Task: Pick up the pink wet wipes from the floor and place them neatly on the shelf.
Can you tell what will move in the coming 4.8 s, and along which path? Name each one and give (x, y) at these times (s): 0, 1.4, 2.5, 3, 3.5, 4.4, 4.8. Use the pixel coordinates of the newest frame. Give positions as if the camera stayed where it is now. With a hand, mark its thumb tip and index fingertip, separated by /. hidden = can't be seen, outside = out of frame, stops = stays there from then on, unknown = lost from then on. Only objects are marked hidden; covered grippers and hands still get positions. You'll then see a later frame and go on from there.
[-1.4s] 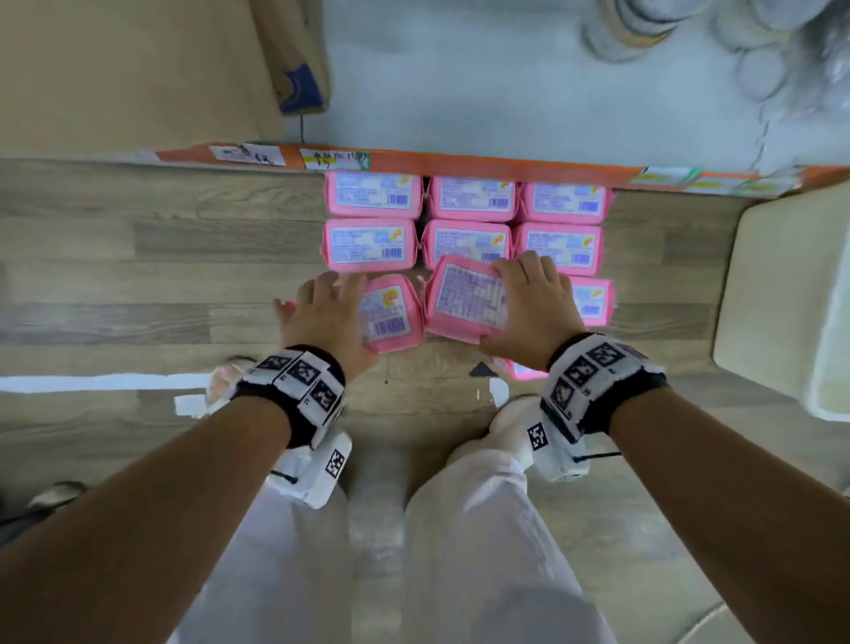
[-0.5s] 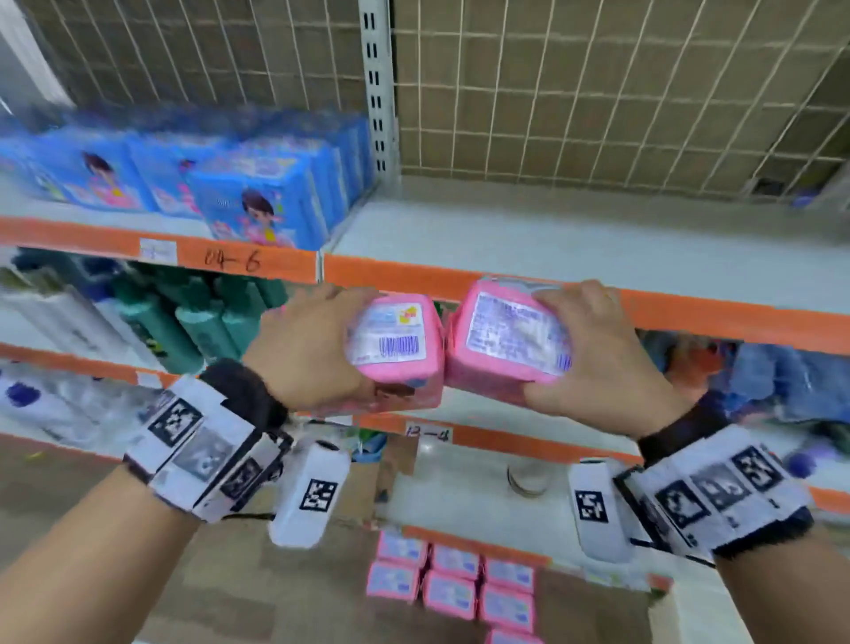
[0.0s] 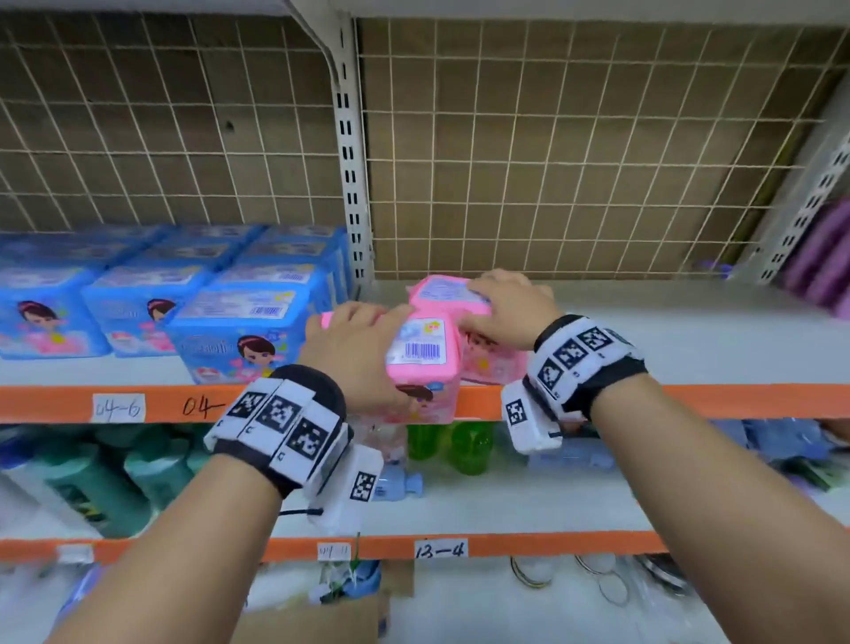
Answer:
pink wet wipes pack: (405, 361) (428, 350) (418, 293) (398, 290) (400, 275) stops
pink wet wipes pack: (465, 319) (406, 238) stops
left hand: (418, 406)/(412, 302) (360, 298)/(336, 251) (356, 302)/(333, 273) (348, 295)/(348, 267) outside/(435, 621) outside outside
right hand: (450, 319)/(462, 287) (401, 349)/(406, 287) (402, 307)/(403, 240) (369, 290)/(390, 239) (494, 605)/(482, 569) outside outside

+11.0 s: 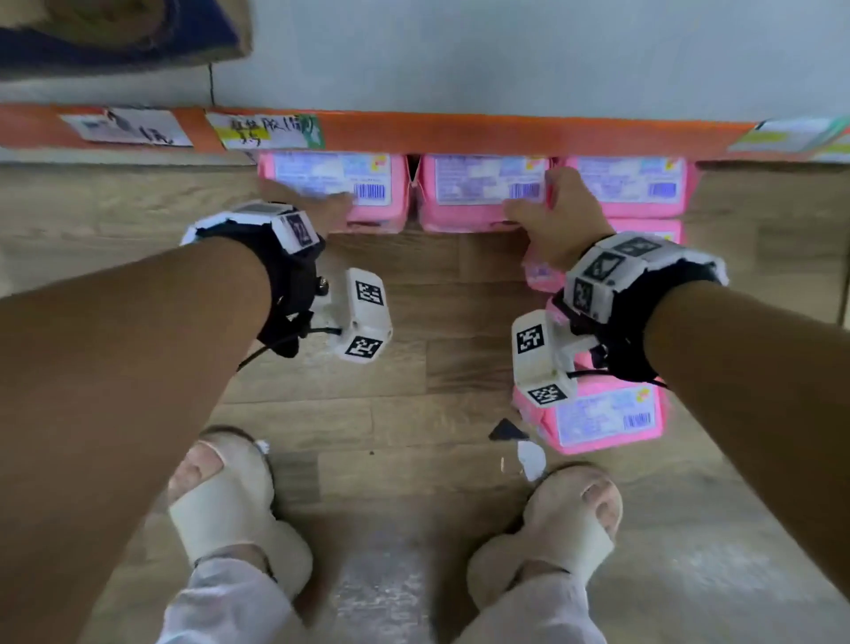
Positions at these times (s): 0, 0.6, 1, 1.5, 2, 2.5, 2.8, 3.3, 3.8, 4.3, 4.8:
pink wet wipes pack: (335, 187) (326, 194) (349, 232) (332, 338) hidden hidden hidden hidden hidden hidden hidden
pink wet wipes pack: (485, 190) (455, 214) (454, 248) (526, 307) hidden hidden hidden hidden hidden hidden hidden
left hand: (346, 200)/(287, 195) (332, 209)/(246, 161) (332, 286)/(291, 208) (314, 433)/(258, 336) unknown
right hand: (501, 205)/(540, 177) (457, 266)/(504, 189) (453, 307)/(495, 241) (519, 361)/(583, 309) unknown

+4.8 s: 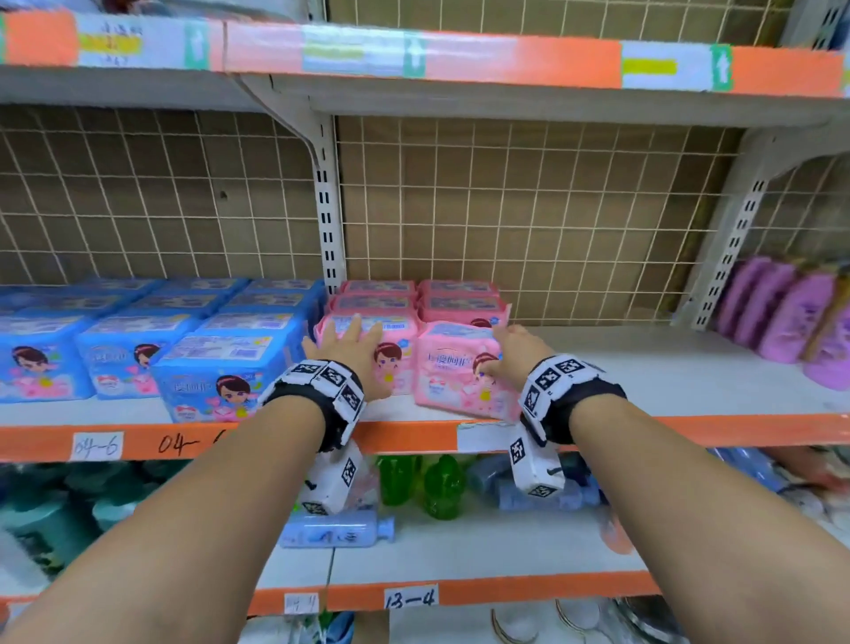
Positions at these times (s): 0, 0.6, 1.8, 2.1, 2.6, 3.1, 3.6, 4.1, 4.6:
pink wet wipes pack: (465, 369) (468, 350) hidden hidden hidden hidden hidden (464, 349) (464, 349)
pair of pink wet wipes packs: outside outside outside outside outside outside outside (767, 625) (676, 390)
left hand: (392, 386)/(379, 321) (397, 385)/(382, 325) outside outside outside outside outside (686, 576)/(654, 536) (622, 360)/(602, 348)
right hand: (479, 365)/(494, 331) (483, 350)/(488, 322) outside outside outside outside outside (799, 601)/(794, 561) (707, 379)/(703, 351)

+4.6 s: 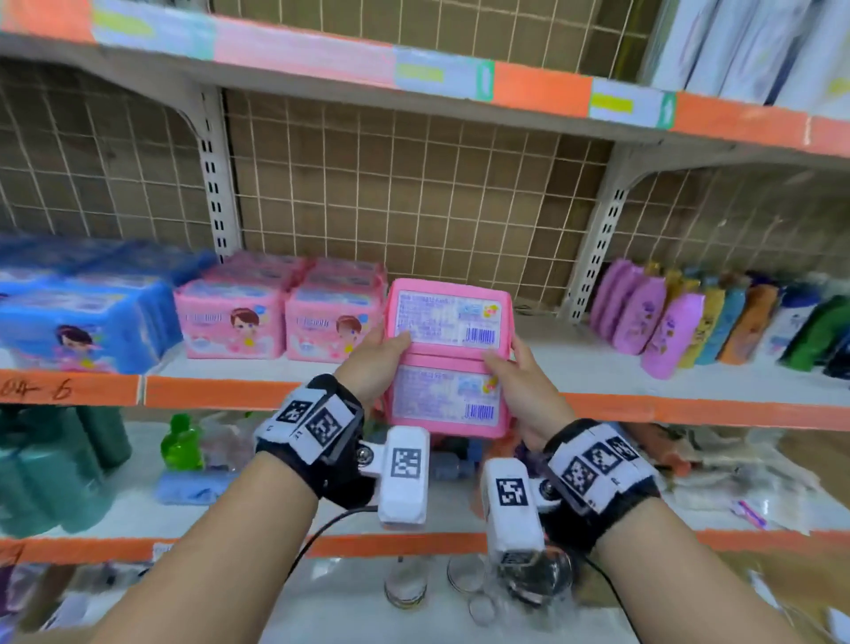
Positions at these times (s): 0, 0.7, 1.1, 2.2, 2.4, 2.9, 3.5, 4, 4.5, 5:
pair of pink wet wipes packs: (449, 356) (450, 316) (449, 321) (417, 299) (415, 299) (415, 297) (417, 277) stops
left hand: (406, 328)/(406, 319) (428, 306)/(421, 322) (447, 326)/(401, 296) (389, 315)/(364, 277) (388, 315)/(363, 279) (388, 315)/(363, 281) (409, 328)/(390, 277) outside/(424, 627) outside outside
right hand: (479, 348)/(482, 325) (473, 313)/(467, 310) (464, 312)/(481, 297) (415, 319)/(428, 276) (412, 317)/(423, 278) (414, 314)/(436, 261) (440, 356)/(442, 324) (470, 634)/(465, 616) outside outside

